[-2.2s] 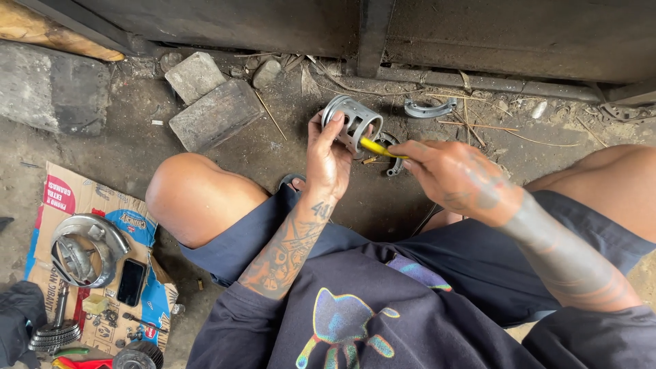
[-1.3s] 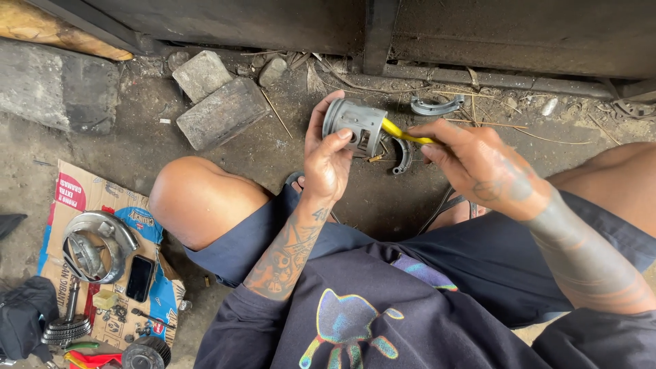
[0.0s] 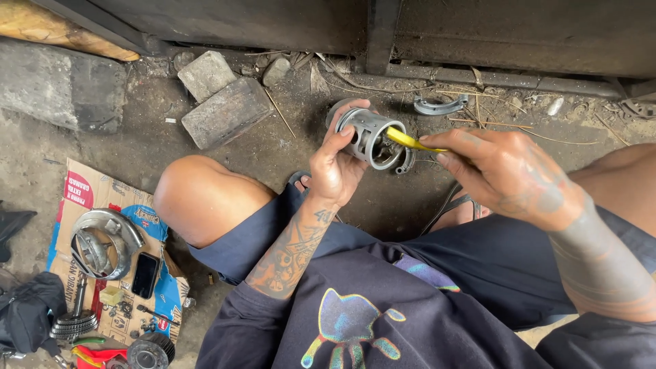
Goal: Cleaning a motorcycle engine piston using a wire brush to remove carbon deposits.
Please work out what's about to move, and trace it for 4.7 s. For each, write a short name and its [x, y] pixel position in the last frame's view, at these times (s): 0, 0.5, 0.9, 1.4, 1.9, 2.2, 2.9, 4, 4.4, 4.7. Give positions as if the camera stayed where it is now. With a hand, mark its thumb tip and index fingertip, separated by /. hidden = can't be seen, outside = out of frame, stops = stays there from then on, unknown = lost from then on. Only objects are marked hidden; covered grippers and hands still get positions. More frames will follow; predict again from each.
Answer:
silver metal piston: [371, 137] [366, 147] [359, 140] [353, 151] [369, 153] [358, 154] [339, 139] [358, 142] [360, 126] [363, 117]
yellow-handled brush: [420, 145] [414, 170] [414, 147] [415, 180] [404, 165] [394, 176] [544, 51] outside outside [481, 34]
left hand: [350, 131]/[363, 100] [354, 155]/[354, 112] [343, 146]/[347, 105] [337, 161]/[340, 118] [361, 167]/[361, 122] [347, 158]/[353, 123] [330, 141]/[324, 107] [345, 150]/[346, 109] [343, 126]/[349, 90] [341, 106]/[350, 80]
right hand: [447, 162]/[426, 142] [441, 178]/[416, 174] [439, 163]/[417, 140] [445, 187]/[418, 181] [437, 182]/[411, 157] [414, 177]/[401, 182] [542, 69]/[530, 67] outside outside [473, 67]/[469, 57]

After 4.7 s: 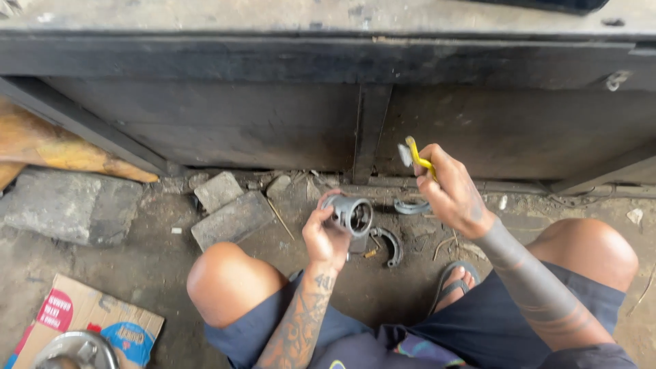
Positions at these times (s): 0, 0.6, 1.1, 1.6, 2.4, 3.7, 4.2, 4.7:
silver metal piston: [347, 215] [347, 190] [370, 173] [362, 183] [349, 176] [352, 200] [364, 209] [357, 204]
yellow-handled brush: [422, 162] [446, 184] [411, 178] [431, 173] [401, 176] [396, 207] [407, 210] [400, 220]
left hand: [331, 207]/[336, 189] [319, 190]/[332, 160] [339, 166]/[360, 154] [339, 176]/[357, 146] [333, 145]/[342, 162] [351, 172]/[350, 180] [368, 204]/[373, 186] [356, 198]/[361, 179]
right hand: [422, 181]/[418, 175] [470, 196]/[450, 167] [452, 198]/[422, 165] [447, 267]/[445, 156] [438, 181]/[409, 169] [419, 211]/[404, 206] [420, 216]/[401, 214] [414, 227]/[397, 226]

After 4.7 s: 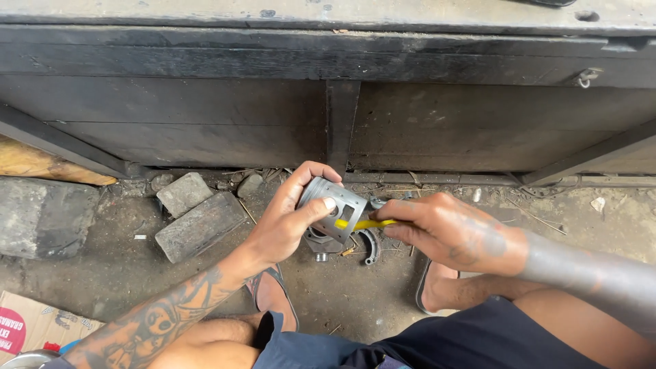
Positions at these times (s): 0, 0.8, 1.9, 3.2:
silver metal piston: [333, 209] [332, 207] [331, 212] [339, 193]
yellow-handled brush: [377, 223] [377, 219] [379, 215] [401, 191]
left hand: [331, 203]/[337, 183] [339, 201]/[336, 186] [335, 194]/[340, 189] [313, 160]/[335, 166]
right hand: [391, 230]/[374, 230] [397, 229]/[385, 215] [416, 219]/[391, 200] [442, 188]/[425, 182]

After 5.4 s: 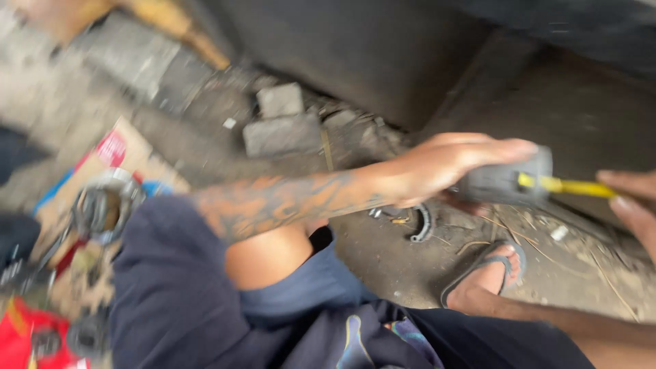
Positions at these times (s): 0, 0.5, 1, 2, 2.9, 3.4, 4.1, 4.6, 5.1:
silver metal piston: [504, 176] [498, 187] [511, 183] [516, 179] [505, 141] [520, 151] [517, 173] [525, 185] [519, 179]
yellow-handled brush: [582, 189] [592, 202] [601, 214] [589, 202] outside [629, 177] [634, 170] [604, 191] [596, 187]
left hand: [519, 148]/[520, 172] [506, 188]/[520, 166] [508, 210]/[525, 160] [514, 210]/[534, 155] [507, 127]/[520, 117] [509, 141]/[530, 120] [506, 199]/[525, 137] [520, 186]/[544, 168] [502, 166]/[529, 155]

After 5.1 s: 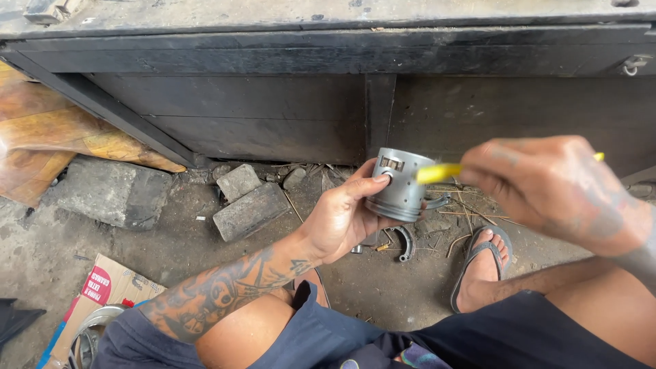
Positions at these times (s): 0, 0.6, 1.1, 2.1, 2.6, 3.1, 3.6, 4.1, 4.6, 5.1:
silver metal piston: [400, 184] [395, 182] [397, 187] [405, 184] [402, 192] [386, 189] stops
yellow-handled brush: [451, 170] [439, 193] [438, 201] [448, 180] [445, 181] [443, 181] [433, 190] [435, 181] [441, 168] [423, 189]
left hand: [379, 180]/[401, 163] [386, 185]/[391, 152] [360, 185]/[397, 152] [406, 225]/[393, 147] [409, 234]/[393, 158] [394, 231]/[381, 148] [396, 235]/[380, 151] [398, 234]/[380, 154] [398, 235]/[381, 160] [397, 236]/[385, 167]
right hand: [477, 178]/[470, 171] [466, 202]/[458, 192] [464, 208]/[454, 198] [472, 187]/[470, 180] [474, 191]/[466, 182] [468, 189]/[466, 182] [462, 198]/[454, 189] [463, 192]/[459, 183] [461, 170]/[470, 169] [456, 205]/[445, 200]

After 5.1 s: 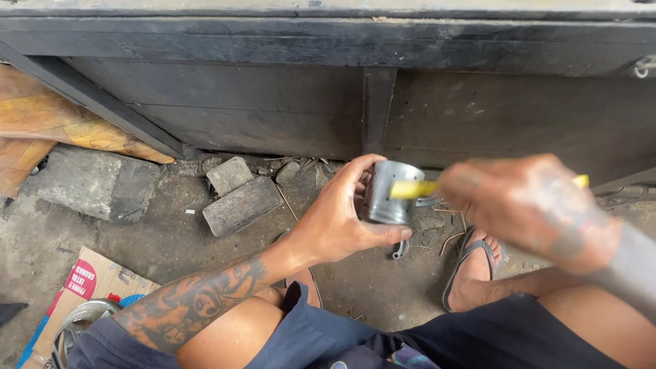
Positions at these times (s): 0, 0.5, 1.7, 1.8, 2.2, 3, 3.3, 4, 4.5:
silver metal piston: [392, 193] [389, 193] [392, 203] [391, 200] [391, 190] [407, 208] [401, 207] [386, 204] [384, 206]
yellow-handled brush: [428, 189] [416, 208] [423, 173] [405, 210] [420, 190] [435, 170] [453, 189] [428, 193] [427, 179]
left hand: [401, 237]/[388, 165] [401, 239]/[385, 167] [398, 242]/[382, 166] [395, 241]/[384, 169] [394, 233]/[388, 159] [395, 248]/[411, 182] [393, 246]/[405, 172] [363, 215]/[401, 174] [375, 186]/[409, 184]
right hand: [463, 206]/[451, 201] [442, 217]/[437, 209] [453, 184]/[461, 183] [436, 224]/[433, 215] [451, 199]/[450, 203] [452, 186]/[457, 184] [470, 191]/[483, 192] [449, 186]/[461, 184] [443, 172]/[461, 170]

